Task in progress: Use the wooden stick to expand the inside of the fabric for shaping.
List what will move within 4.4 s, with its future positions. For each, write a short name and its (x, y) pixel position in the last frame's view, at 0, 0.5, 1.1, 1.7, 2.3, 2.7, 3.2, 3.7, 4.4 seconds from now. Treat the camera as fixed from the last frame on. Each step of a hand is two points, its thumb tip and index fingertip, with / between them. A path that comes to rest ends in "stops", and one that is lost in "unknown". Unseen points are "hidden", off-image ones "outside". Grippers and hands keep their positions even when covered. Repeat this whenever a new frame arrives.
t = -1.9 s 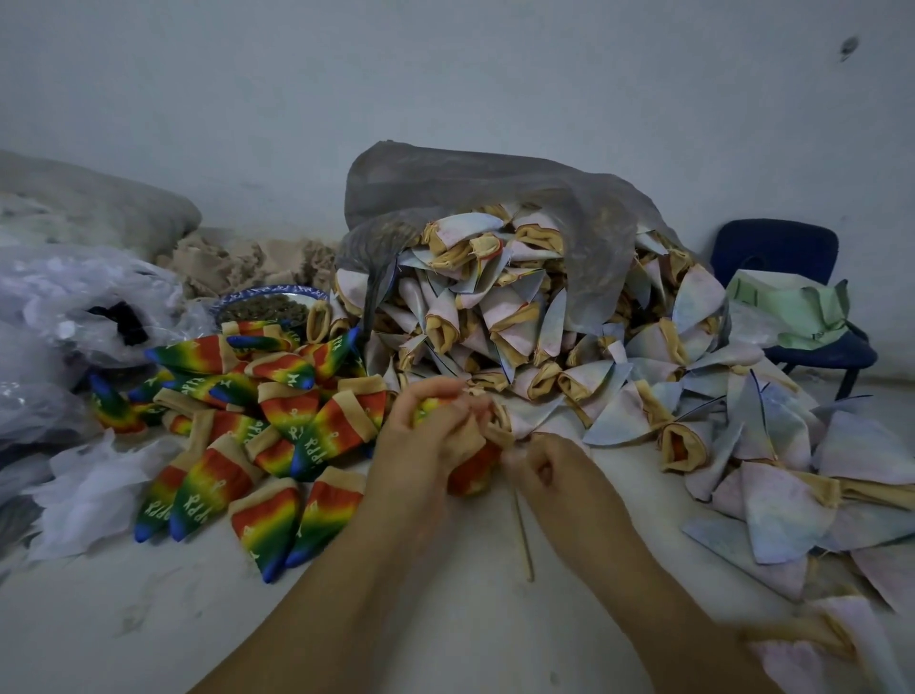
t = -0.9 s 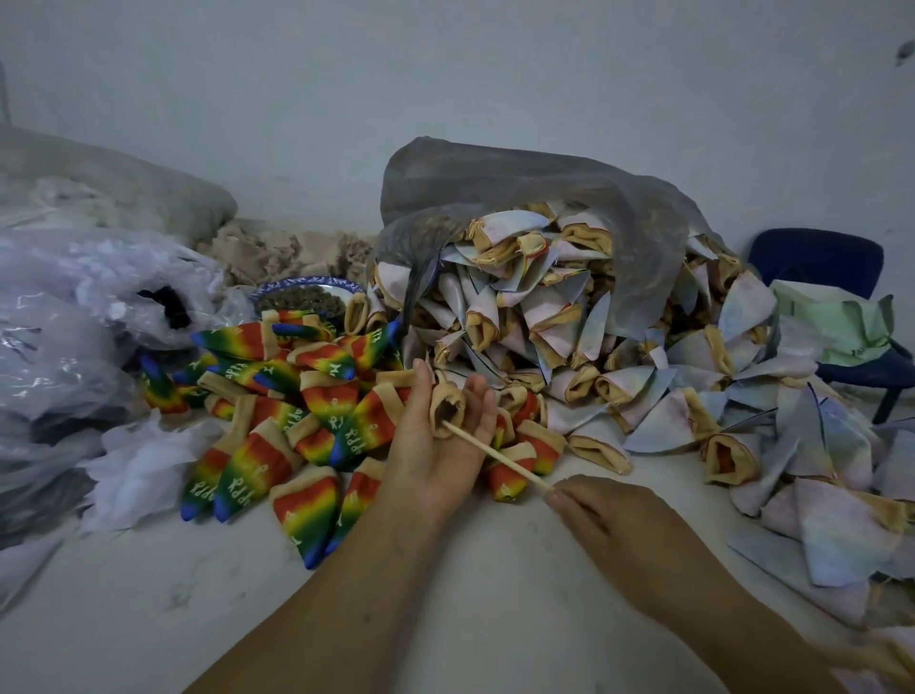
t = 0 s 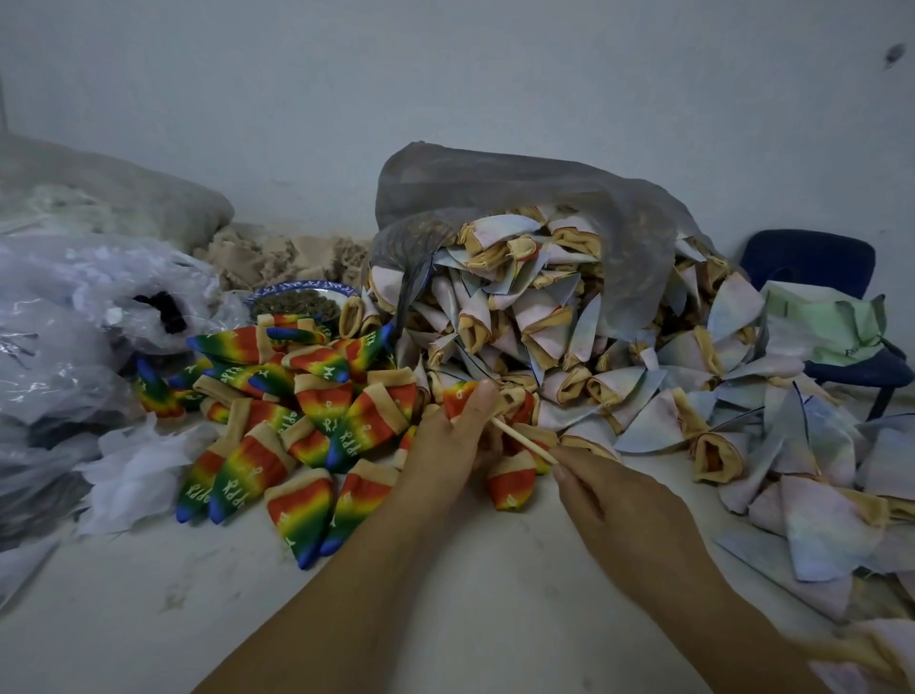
wooden stick: (529, 445) (528, 440) (529, 446) (543, 424) (539, 431) (550, 429) (555, 428) (589, 424) (569, 441)
rainbow fabric cone: (463, 402) (464, 401) (476, 391) (482, 372) (486, 383) (504, 379) (519, 380) (536, 386) (506, 416)
left hand: (486, 378)/(503, 442) (486, 380)/(485, 457) (495, 390)/(508, 466) (507, 397)/(522, 393) (480, 394)/(502, 389) (493, 378)/(509, 412) (518, 390)/(538, 430) (541, 405)/(542, 441) (511, 387)/(517, 392)
right hand: (554, 468)/(538, 443) (561, 467)/(545, 463) (542, 464)/(517, 468) (568, 455)/(546, 445) (567, 460)/(545, 441) (579, 458)/(554, 443) (567, 443)/(541, 429) (599, 440)/(569, 426) (577, 456)/(556, 443)

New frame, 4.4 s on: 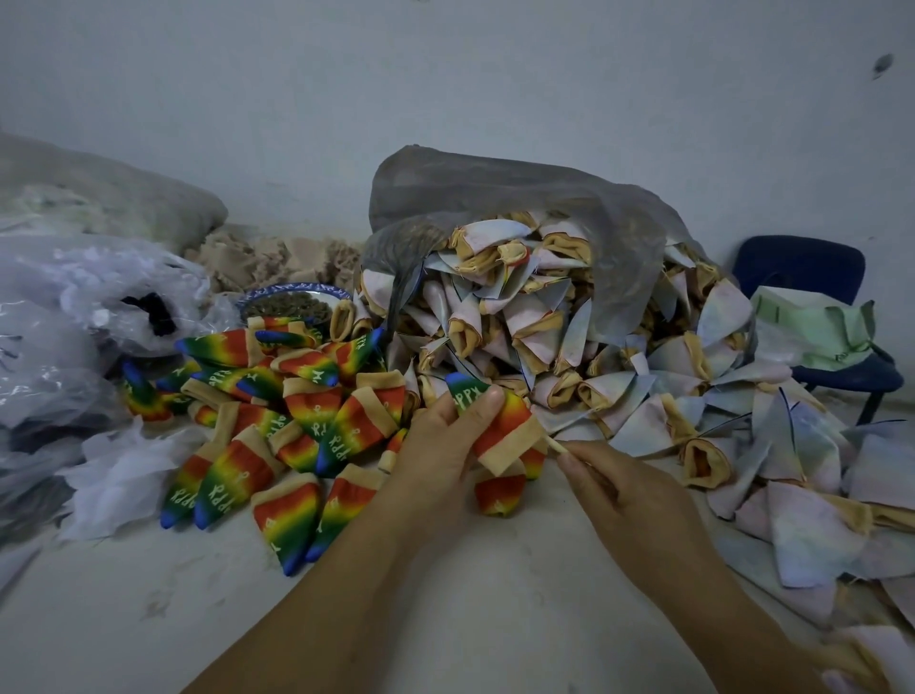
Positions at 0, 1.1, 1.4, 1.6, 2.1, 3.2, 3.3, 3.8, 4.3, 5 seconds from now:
wooden stick: (556, 446) (559, 445) (565, 448) (571, 443) (555, 435) (555, 427) (555, 442) (557, 436) (539, 445) (550, 405)
rainbow fabric cone: (495, 421) (481, 419) (498, 429) (503, 425) (484, 411) (483, 385) (484, 394) (496, 403) (490, 414) (323, 361)
left hand: (499, 392)/(507, 397) (511, 401)/(514, 416) (537, 409)/(533, 437) (527, 408)/(530, 455) (483, 387)/(517, 420) (483, 404)/(508, 396) (487, 407)/(514, 397) (461, 366)/(504, 387) (503, 401)/(514, 400) (427, 349)/(449, 364)
right hand: (564, 461)/(545, 448) (586, 461)/(559, 453) (581, 460)/(554, 446) (584, 453)/(563, 439) (582, 452)/(563, 446) (585, 447)/(564, 440) (570, 454)/(550, 445) (572, 457)/(557, 425) (561, 487)/(548, 451) (592, 451)/(578, 435)

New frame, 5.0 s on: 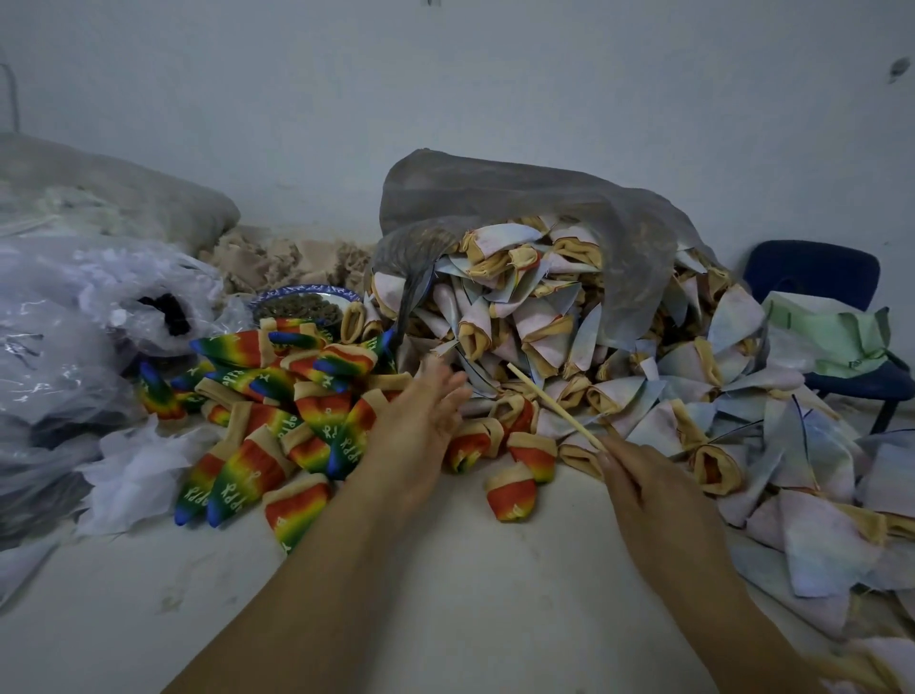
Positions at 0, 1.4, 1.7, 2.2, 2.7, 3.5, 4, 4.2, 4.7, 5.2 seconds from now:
wooden stick: (559, 409) (520, 466) (517, 465) (508, 459) (510, 460) (534, 432) (538, 447) (527, 448) (554, 465) (535, 468)
rainbow fabric cone: (472, 444) (460, 441) (458, 433) (448, 430) (441, 415) (475, 386) (485, 403) (486, 396) (493, 428) (483, 417)
left hand: (438, 352)/(459, 367) (472, 392)/(486, 377) (478, 391)/(480, 368) (457, 374)/(461, 401) (473, 373)/(481, 412) (487, 376)/(485, 435) (517, 398)/(500, 483) (506, 396)/(490, 472) (527, 433)/(487, 517) (527, 438)/(497, 518)
right hand: (602, 457)/(587, 440) (549, 484)/(529, 465) (541, 486)/(526, 468) (538, 482)/(519, 463) (530, 483)/(513, 473) (573, 466)/(548, 448) (552, 471)/(522, 446) (537, 478)/(512, 466) (586, 484)/(570, 494) (545, 481)/(529, 511)

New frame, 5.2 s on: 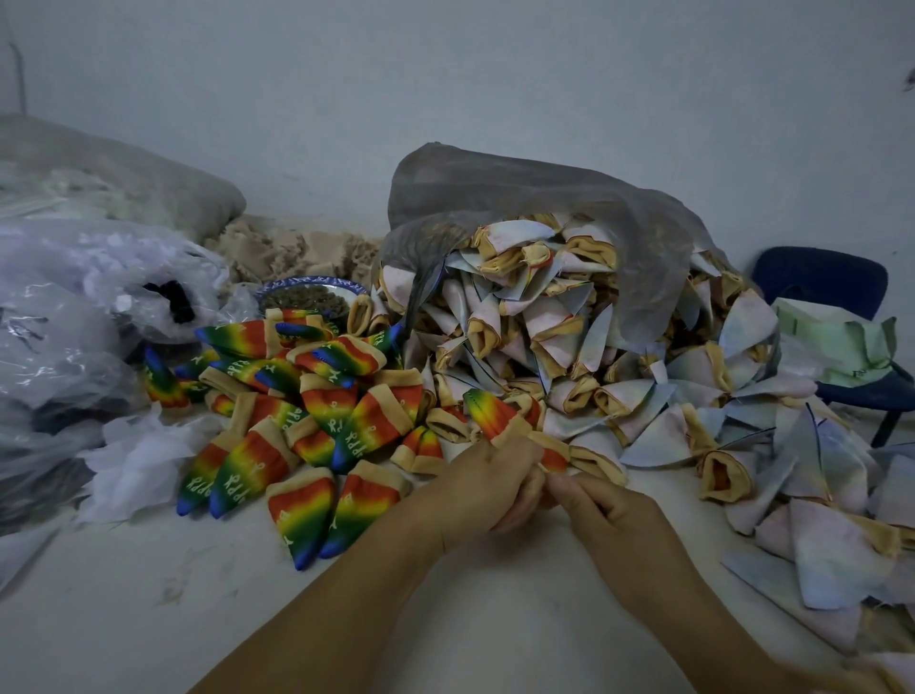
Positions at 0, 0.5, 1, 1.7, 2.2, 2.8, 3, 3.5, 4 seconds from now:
wooden stick: (545, 469) (558, 481) (583, 437) (575, 448) (560, 459) (562, 442) (566, 438) (565, 444) (567, 456)
rainbow fabric cone: (493, 416) (499, 437) (536, 393) (517, 395) (521, 403) (511, 389) (511, 389) (522, 392) (523, 405)
left hand: (537, 439)/(505, 520) (546, 451)/(518, 539) (549, 426)/(521, 504) (503, 386)/(520, 399) (511, 394)/(525, 411) (490, 380)/(525, 406) (492, 383)/(516, 411) (517, 396)/(533, 422) (516, 396)/(530, 435)
right hand: (555, 483)/(536, 513) (573, 486)/(553, 510) (603, 457)/(579, 479) (585, 468)/(569, 469) (568, 475)/(551, 494) (578, 462)/(552, 462) (587, 461)/(564, 468) (569, 458)/(549, 464) (578, 471)/(560, 481)

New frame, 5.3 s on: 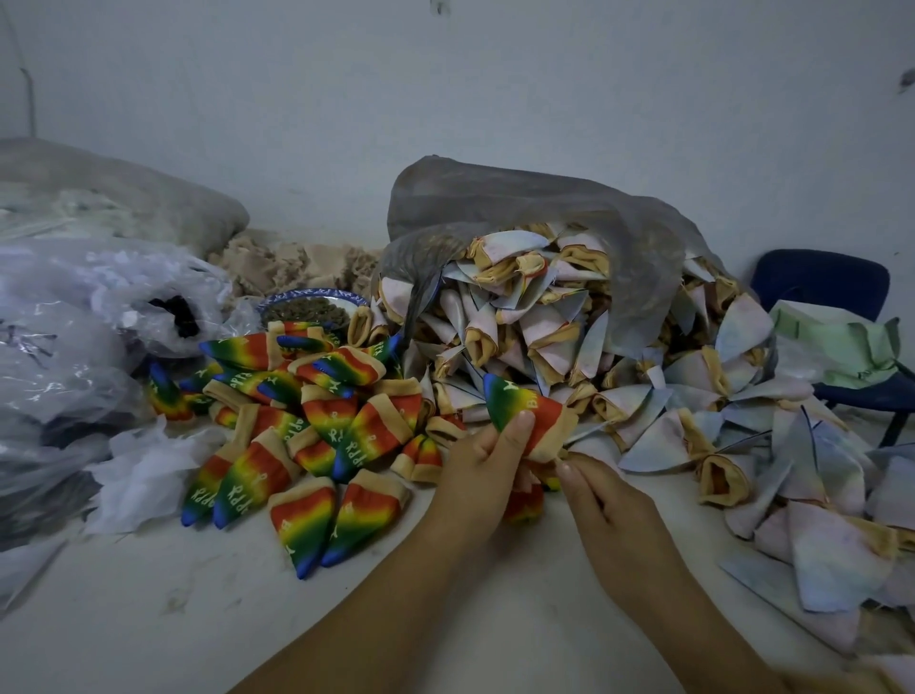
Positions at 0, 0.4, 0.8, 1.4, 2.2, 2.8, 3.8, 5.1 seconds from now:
wooden stick: (558, 459) (574, 442) (571, 457) (574, 439) (573, 459) (574, 444) (567, 449) (559, 444)
rainbow fabric cone: (528, 415) (502, 404) (511, 424) (496, 409) (509, 430) (519, 399) (521, 387) (484, 390)
left hand: (526, 412)/(536, 462) (496, 405)/(513, 421) (514, 405)/(529, 425) (498, 398)/(534, 423) (505, 441)/(527, 432) (518, 418)/(521, 430) (497, 379)/(520, 368) (503, 405)/(504, 410)
right hand: (558, 466)/(532, 454) (594, 467)/(585, 465) (582, 473)/(573, 465) (598, 461)/(590, 473) (588, 456)/(569, 442) (584, 465)/(559, 461) (586, 466)/(556, 484) (588, 475)/(580, 476)

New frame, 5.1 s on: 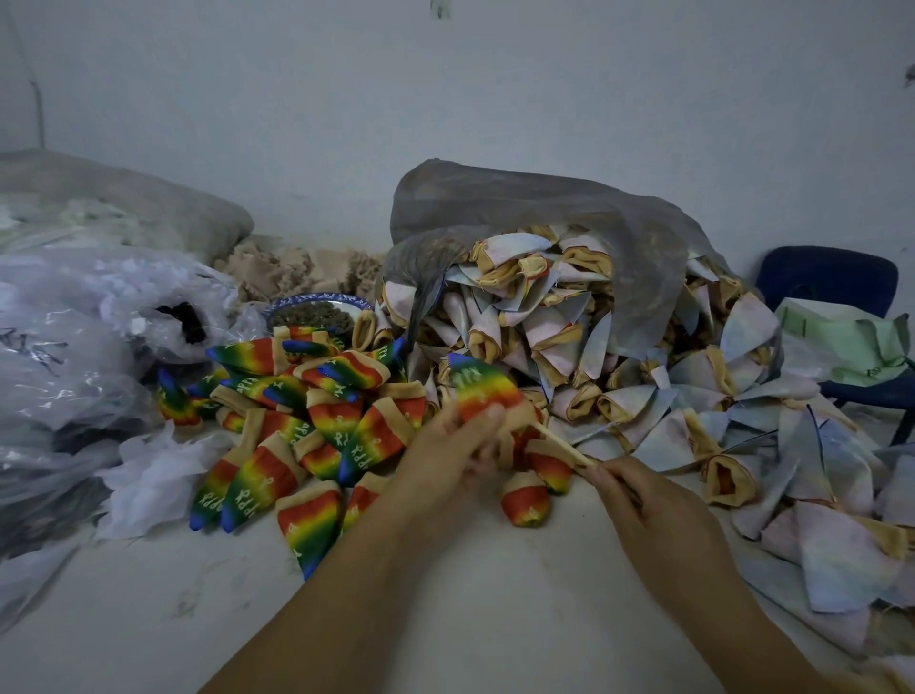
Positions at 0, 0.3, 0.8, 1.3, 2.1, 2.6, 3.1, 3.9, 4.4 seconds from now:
wooden stick: (563, 445) (554, 424) (550, 430) (546, 435) (543, 434) (531, 446) (522, 452) (533, 458) (515, 474)
rainbow fabric cone: (488, 392) (391, 374) hidden hidden hidden hidden hidden hidden hidden
rainbow fabric cone: hidden (453, 435) (453, 435) (453, 435) (456, 442) (472, 428) (464, 404) (483, 414) (455, 438)
rainbow fabric cone: (310, 525) (310, 525) (263, 538) (269, 546) (240, 570) stops
rainbow fabric cone: (363, 499) (367, 500) (372, 500) (330, 497) (311, 525) stops
rainbow fabric cone: (260, 482) (260, 482) (208, 487) (188, 508) stops
rainbow fabric cone: (375, 438) (375, 438) (276, 456) (274, 465) stops
left hand: (507, 407)/(508, 412) (416, 374)/(436, 370) (295, 383)/(344, 373) (419, 399)/(440, 424) (454, 431)/(468, 412) (471, 405)/(492, 399) (455, 395)/(468, 382) (467, 403)/(467, 369) (456, 382)/(486, 395)
right hand: (593, 476)/(585, 477) (597, 472)/(596, 482) (590, 479)/(592, 492) (585, 479)/(585, 493) (583, 478)/(583, 491) (575, 485)/(573, 491) (569, 485)/(566, 488) (565, 488)/(568, 497) (547, 500)/(551, 518)

